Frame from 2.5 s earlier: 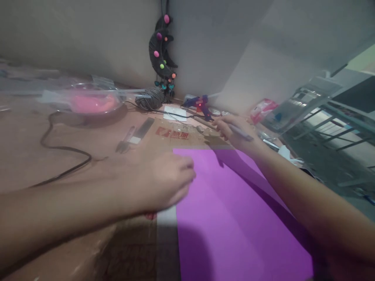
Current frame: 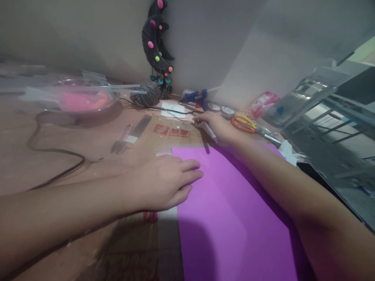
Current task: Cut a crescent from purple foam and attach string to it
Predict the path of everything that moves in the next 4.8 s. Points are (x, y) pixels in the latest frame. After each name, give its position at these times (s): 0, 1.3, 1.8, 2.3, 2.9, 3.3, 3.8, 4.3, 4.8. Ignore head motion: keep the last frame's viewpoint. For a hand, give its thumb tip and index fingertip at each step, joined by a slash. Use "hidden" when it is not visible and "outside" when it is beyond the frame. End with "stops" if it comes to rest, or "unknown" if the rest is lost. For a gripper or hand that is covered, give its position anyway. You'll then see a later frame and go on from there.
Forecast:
gray mechanical pencil: hidden (226, 176) (214, 170) (221, 173) (265, 127) (212, 136) (241, 145) (233, 151) (232, 151)
small gray eraser: hidden (203, 158) (197, 151) (200, 153) (202, 145) stops
left hand: (190, 185)/(202, 179) (191, 185)/(202, 178) (189, 186)/(201, 178) (189, 185)/(202, 176) (191, 154)/(189, 155) (199, 169)/(186, 182) (206, 192)/(203, 190) (206, 192)/(202, 193) (205, 191)/(202, 192)

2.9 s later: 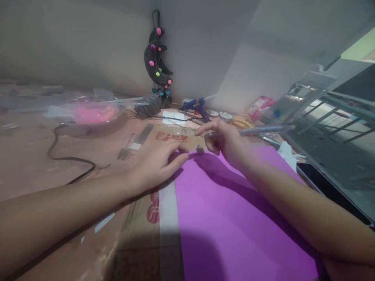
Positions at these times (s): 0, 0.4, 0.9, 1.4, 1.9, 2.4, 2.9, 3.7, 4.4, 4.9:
gray mechanical pencil: (253, 130) (206, 140) (231, 147) (226, 153) (225, 153) (225, 154) (225, 154) (221, 155) (215, 136) (224, 140)
left hand: (190, 158)/(188, 159) (197, 171)/(185, 184) (204, 192)/(202, 191) (204, 193)/(201, 194) (203, 192)/(201, 193) (203, 192)/(200, 194) (203, 192)/(200, 194) (204, 193)/(199, 191) (184, 175)/(177, 180) (176, 154)/(176, 149)
right hand: (210, 125)/(202, 137) (208, 123)/(203, 143) (243, 105)/(252, 136) (238, 118)/(249, 138) (236, 116)/(248, 138) (238, 114)/(249, 139) (238, 112)/(249, 140) (237, 109)/(240, 142) (210, 125)/(195, 133) (193, 141)/(203, 144)

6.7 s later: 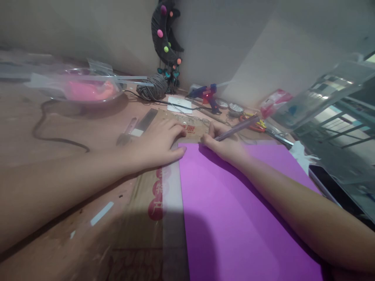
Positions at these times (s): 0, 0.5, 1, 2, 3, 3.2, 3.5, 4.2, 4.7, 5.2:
gray mechanical pencil: (234, 130) (234, 130) (234, 130) (235, 130) (245, 140) (244, 140) (248, 141) (249, 143) (250, 143) (251, 146)
right hand: (204, 137)/(214, 140) (205, 137)/(216, 140) (208, 140)/(218, 141) (210, 144)/(222, 145) (212, 143)/(224, 148) (213, 144)/(225, 148) (215, 146)/(228, 150) (218, 149)/(231, 153) (216, 148)/(230, 153) (217, 153)/(232, 156)

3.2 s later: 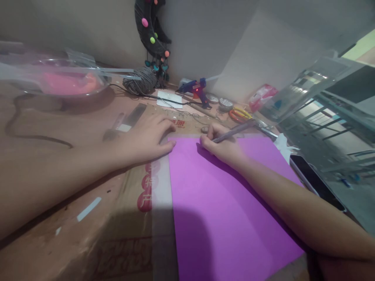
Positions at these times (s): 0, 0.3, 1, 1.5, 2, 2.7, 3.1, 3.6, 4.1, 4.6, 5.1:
gray mechanical pencil: (231, 133) (234, 133) (235, 135) (236, 135) (236, 138) (238, 142) (243, 144) (222, 143) (239, 169) (228, 173) (233, 170)
small gray eraser: (204, 130) (204, 130) (204, 130) (204, 130) (204, 130) (204, 130) (204, 130) (205, 130) (214, 162) (202, 157) (204, 158)
left hand: (175, 143)/(174, 133) (175, 143)/(174, 132) (176, 143)/(174, 133) (176, 143)/(175, 133) (175, 142)/(175, 133) (175, 142)/(175, 133) (175, 142)/(175, 133) (189, 170)/(191, 166) (188, 177)/(196, 165) stops
right hand: (202, 138)/(213, 141) (204, 140)/(216, 143) (206, 142)/(218, 145) (205, 142)/(217, 145) (205, 146)/(219, 148) (205, 151)/(220, 154) (204, 149)/(218, 155) (209, 131)/(207, 126) (216, 164)/(215, 164) (208, 160)/(206, 162) (207, 158)/(205, 160)

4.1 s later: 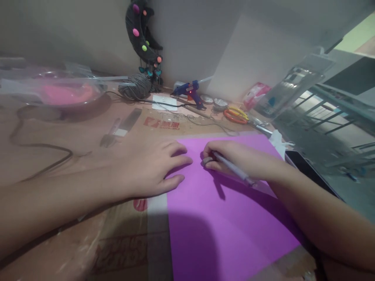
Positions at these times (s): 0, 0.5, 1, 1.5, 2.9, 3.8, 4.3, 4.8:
gray mechanical pencil: (231, 167) (221, 171) (226, 168) (213, 152) (225, 132) (227, 133) (227, 135) (229, 137)
small gray eraser: (207, 161) (196, 157) (197, 158) (197, 139) hidden hidden hidden hidden
left hand: (183, 177)/(191, 165) (183, 176)/(192, 166) (183, 176)/(192, 166) (182, 175)/(193, 167) (169, 140)/(171, 139) stops
right hand: (209, 163)/(209, 163) (202, 160)/(199, 162) (201, 157)/(199, 160) (200, 141)/(199, 140) (197, 138)/(207, 141) (199, 139)/(209, 143) (200, 141)/(211, 144) (201, 141)/(211, 145)

